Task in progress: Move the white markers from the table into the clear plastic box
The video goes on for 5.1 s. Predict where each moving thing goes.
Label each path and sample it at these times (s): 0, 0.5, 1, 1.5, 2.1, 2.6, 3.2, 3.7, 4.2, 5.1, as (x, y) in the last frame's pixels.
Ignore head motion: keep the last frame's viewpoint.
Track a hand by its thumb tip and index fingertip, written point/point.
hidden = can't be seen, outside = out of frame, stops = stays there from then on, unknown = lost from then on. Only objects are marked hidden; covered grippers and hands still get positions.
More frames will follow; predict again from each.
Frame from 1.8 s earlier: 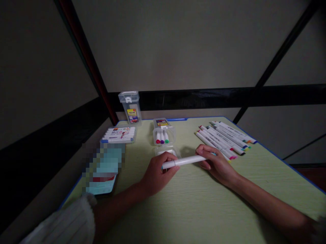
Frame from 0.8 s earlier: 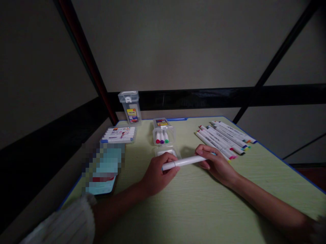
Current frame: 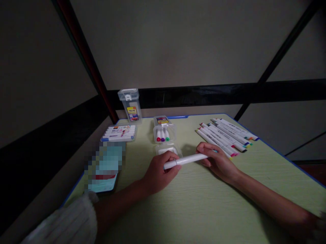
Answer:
left hand: (180, 166)/(178, 165) (180, 167)/(179, 165) (180, 167)/(180, 165) (176, 157)/(177, 163) (169, 151)/(175, 162) (169, 152)/(174, 163) (171, 156)/(171, 159) (173, 157)/(170, 155) (173, 155)/(170, 157) (165, 151)/(169, 150)
right hand: (197, 148)/(201, 156) (197, 148)/(200, 155) (198, 148)/(201, 155) (200, 144)/(199, 156) (197, 151)/(200, 157) (199, 155)/(201, 157) (197, 149)/(197, 158) (195, 150)/(198, 159) (196, 148)/(195, 159) (197, 146)/(195, 157)

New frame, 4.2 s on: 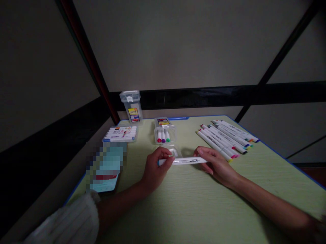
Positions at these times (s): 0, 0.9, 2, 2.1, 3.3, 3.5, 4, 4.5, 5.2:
white marker with turquoise ends: (188, 161) (188, 160) (188, 160) (187, 160) (185, 159) (185, 159) (188, 159) (188, 159) (187, 153)
left hand: (173, 156)/(171, 158) (166, 152)/(170, 152) (165, 152)/(171, 157) (164, 151)/(170, 158) (164, 150)/(171, 159) (163, 149)/(172, 157) (167, 152)/(171, 153) (169, 153)/(168, 151) (169, 153)/(166, 148)
right hand: (196, 149)/(195, 160) (197, 147)/(195, 158) (196, 147)/(194, 158) (195, 148)/(193, 159) (198, 152)/(197, 153) (198, 150)/(197, 157) (199, 146)/(196, 156) (199, 145)/(197, 156) (199, 145)/(201, 153)

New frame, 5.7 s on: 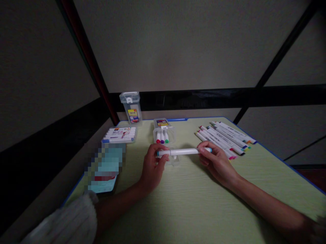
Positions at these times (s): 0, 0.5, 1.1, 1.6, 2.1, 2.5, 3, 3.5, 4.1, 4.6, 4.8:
white marker with turquoise ends: (184, 152) (184, 152) (190, 153) (197, 144) (189, 151) (184, 151) (175, 143) (168, 137) stops
left hand: (167, 154)/(165, 151) (165, 151)/(164, 151) (163, 149)/(164, 151) (165, 152)/(165, 152) (167, 154)/(168, 155) (168, 156)/(172, 156) (168, 158)/(175, 159) stops
right hand: (199, 149)/(201, 151) (199, 149)/(198, 150) (210, 148)/(205, 147) (209, 147)/(207, 143) (197, 161)/(194, 157) (196, 167)/(187, 157) (182, 154)/(176, 146) (173, 143)/(170, 140) (178, 144)/(171, 140) (198, 151)/(194, 152) (204, 146)/(201, 145)

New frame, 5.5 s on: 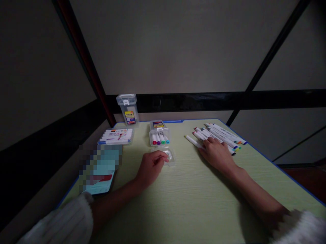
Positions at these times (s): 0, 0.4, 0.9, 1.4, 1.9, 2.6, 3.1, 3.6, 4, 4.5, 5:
white marker with yellow ends: (198, 145) (196, 139) (179, 150) (173, 157) stops
left hand: (164, 159)/(169, 161) (164, 158)/(168, 161) (168, 158)/(161, 148) (155, 149)/(158, 158) (154, 149)/(158, 159) (155, 149)/(158, 159) (157, 149)/(160, 159) (157, 149)/(162, 157) (157, 148)/(163, 157) (159, 149)/(165, 151) (160, 151)/(162, 149)
right hand: (201, 148)/(204, 147) (197, 141)/(199, 143) (189, 151)/(190, 153) (186, 151)/(188, 158) (186, 150)/(190, 157) (187, 155)/(189, 154) (187, 148)/(189, 156) (188, 150)/(191, 155) (187, 153)/(190, 155) stops

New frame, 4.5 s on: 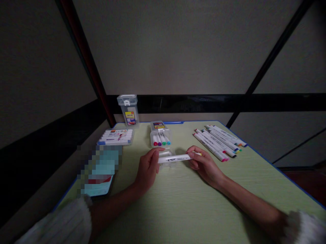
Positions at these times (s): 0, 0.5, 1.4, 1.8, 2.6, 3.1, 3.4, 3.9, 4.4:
white marker with yellow ends: (176, 158) (175, 157) (177, 156) (175, 150) (176, 153) (177, 153) (176, 152) (176, 156) (174, 157)
bunch of white markers: (220, 142) (220, 142) (220, 142) (220, 142) (206, 144) (195, 147) (197, 139) stops
left hand: (160, 150)/(165, 152) (161, 152)/(163, 150) (159, 151)/(165, 156) (156, 148)/(161, 153) (157, 149)/(162, 155) (157, 149)/(162, 155) (155, 149)/(161, 154) (158, 151)/(161, 158) (156, 145)/(159, 159)
right hand: (188, 153)/(189, 156) (188, 154)/(189, 156) (190, 148)/(189, 154) (232, 132)/(231, 133) (217, 140)/(213, 137) (207, 143)/(202, 139) (205, 133)/(199, 137) (191, 145)/(194, 160) (189, 149)/(190, 159)

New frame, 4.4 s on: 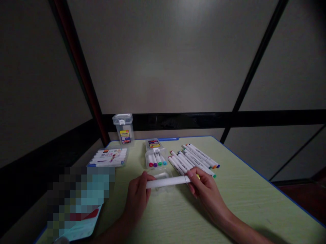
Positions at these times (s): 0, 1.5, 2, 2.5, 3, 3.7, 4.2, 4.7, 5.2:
left hand: (151, 169)/(155, 183) (153, 171)/(157, 186) (154, 170)/(160, 186) (151, 170)/(157, 186) (154, 174)/(156, 186) (152, 173)/(153, 174) (152, 172)/(156, 180) (151, 172)/(157, 183) (153, 171)/(156, 184)
right hand: (186, 171)/(188, 183) (187, 170)/(186, 183) (187, 170)/(188, 182) (185, 175)/(187, 180) (186, 170)/(184, 182) (184, 172)/(185, 182) (185, 172)/(187, 183) (184, 173)/(187, 182) (184, 178)/(187, 181)

